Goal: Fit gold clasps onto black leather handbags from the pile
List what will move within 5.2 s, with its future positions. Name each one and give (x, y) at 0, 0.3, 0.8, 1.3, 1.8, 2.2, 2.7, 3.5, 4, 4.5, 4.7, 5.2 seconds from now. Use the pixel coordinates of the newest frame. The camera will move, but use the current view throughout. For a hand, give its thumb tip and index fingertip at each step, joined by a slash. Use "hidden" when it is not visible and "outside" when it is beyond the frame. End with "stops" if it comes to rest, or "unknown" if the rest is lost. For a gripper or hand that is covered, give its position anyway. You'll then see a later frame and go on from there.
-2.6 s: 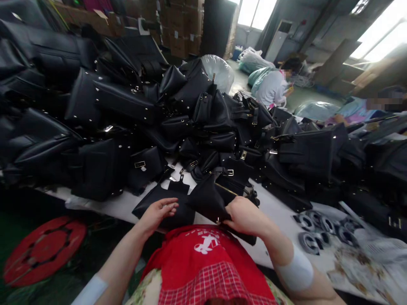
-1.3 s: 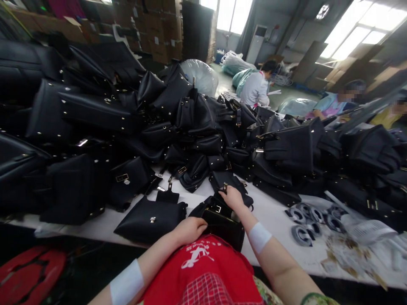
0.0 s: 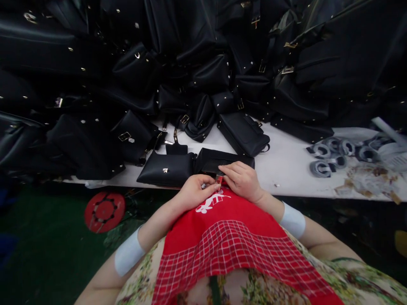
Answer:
left hand: (220, 187)/(217, 189) (217, 183)/(214, 180) (215, 182)/(213, 184) (220, 191)/(217, 193) (218, 196)/(219, 199) (219, 196)/(220, 199) (218, 195)/(219, 197) (217, 195)/(215, 200) (217, 195)/(218, 197) (217, 195)/(216, 199) (217, 195)/(214, 201) (218, 192)/(219, 196)
right hand: (225, 176)/(219, 169) (219, 179)/(215, 174) (216, 182)/(214, 177) (220, 179)/(214, 173) (222, 187)/(213, 184) (220, 185)/(215, 181) (219, 185)/(216, 181) (219, 185)/(221, 189) stops

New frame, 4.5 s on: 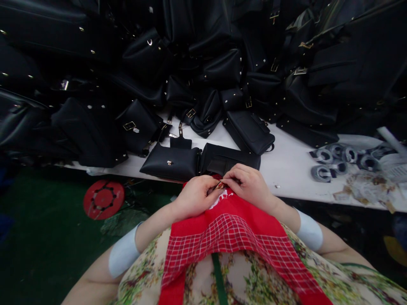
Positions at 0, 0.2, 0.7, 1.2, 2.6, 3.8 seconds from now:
left hand: (223, 190)/(221, 194) (222, 190)/(219, 196) (224, 187)/(224, 191) (223, 187)/(221, 192) (223, 186)/(219, 193) (221, 171)/(220, 178)
right hand: (224, 179)/(226, 182) (224, 179)/(226, 182) (226, 181)/(228, 182) (227, 178)/(228, 181) (227, 183)/(230, 185) (242, 159)/(237, 149)

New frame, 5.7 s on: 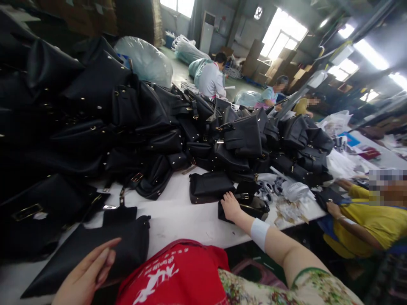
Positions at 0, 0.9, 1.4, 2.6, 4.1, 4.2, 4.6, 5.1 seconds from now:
black leather handbag with gold clasp: (244, 206) (231, 226) stops
black leather handbag with gold twist lock: (95, 250) (73, 272) (90, 268) (138, 250) (119, 264) (118, 262) (129, 259) (133, 253)
left hand: (112, 248)/(118, 242) outside/(16, 302) unknown
right hand: (224, 208)/(221, 201) (154, 221)/(161, 216) (100, 254)/(111, 241) (130, 240)/(138, 237) (123, 279)/(135, 274) (120, 293)/(138, 284) outside/(140, 294) (130, 284)/(147, 275)

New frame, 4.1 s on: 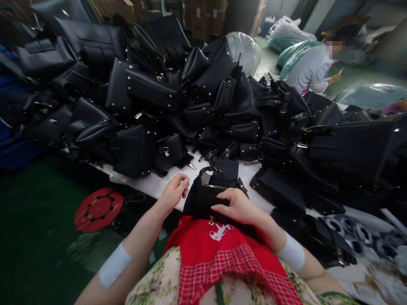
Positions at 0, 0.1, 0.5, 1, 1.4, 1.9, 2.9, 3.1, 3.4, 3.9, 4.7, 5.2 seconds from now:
black leather handbag with gold twist lock: (215, 197) (215, 195) (216, 198) (217, 197) (223, 199) (230, 197) (230, 193) (233, 193) (231, 193) (233, 192) stops
right hand: (213, 207)/(217, 210) (210, 213)/(218, 217) (210, 221)/(219, 223) (215, 213)/(223, 216) (222, 191)/(222, 192) (240, 175)/(240, 177) (230, 197)/(225, 193) (228, 205)/(224, 197) (227, 212)/(223, 193) (227, 215)/(223, 194) (229, 216)/(224, 197) (229, 216)/(222, 198)

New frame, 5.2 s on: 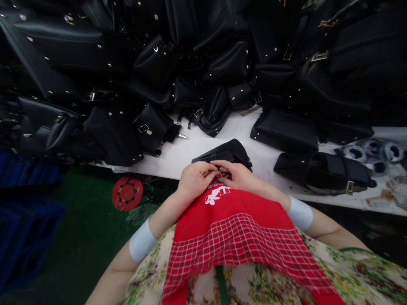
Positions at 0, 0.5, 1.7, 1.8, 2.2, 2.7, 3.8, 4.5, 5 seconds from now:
black leather handbag with gold twist lock: (224, 155) (226, 156) (234, 143) (236, 140) (246, 138) (248, 137) (250, 135) (247, 134) (242, 132)
left hand: (215, 172)/(218, 172) (216, 172)/(216, 173) (241, 160)/(250, 162) (247, 158)/(253, 160) (263, 149)/(268, 155) (263, 150)/(268, 153) (262, 152)/(268, 156) (265, 154)/(264, 156) (260, 149)/(254, 147)
right hand: (221, 180)/(210, 164) (219, 179)/(212, 161) (246, 165)/(251, 142) (254, 160)/(258, 141) (270, 147)/(267, 139) (271, 146)/(268, 138) (269, 151)/(263, 143) (270, 150)/(263, 143) (266, 150)/(260, 140)

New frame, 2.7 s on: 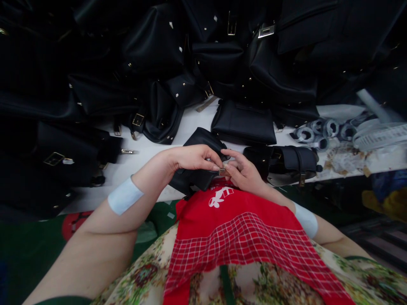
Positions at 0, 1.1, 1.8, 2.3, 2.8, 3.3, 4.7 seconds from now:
black leather handbag with gold twist lock: (198, 157) (200, 155) (197, 154) (186, 157) (176, 169) (173, 173) (180, 199)
left hand: (218, 171)/(225, 172) (217, 177)/(224, 178) (221, 177)/(221, 177) (212, 177)/(205, 173) (188, 186)/(191, 180) (189, 181)/(192, 183) (168, 216)/(174, 221)
right hand: (226, 166)/(222, 153) (224, 171)/(218, 160) (225, 170)/(218, 160) (218, 177)/(212, 161) (198, 189)/(191, 174) (200, 193)/(195, 175) (193, 205)/(181, 204)

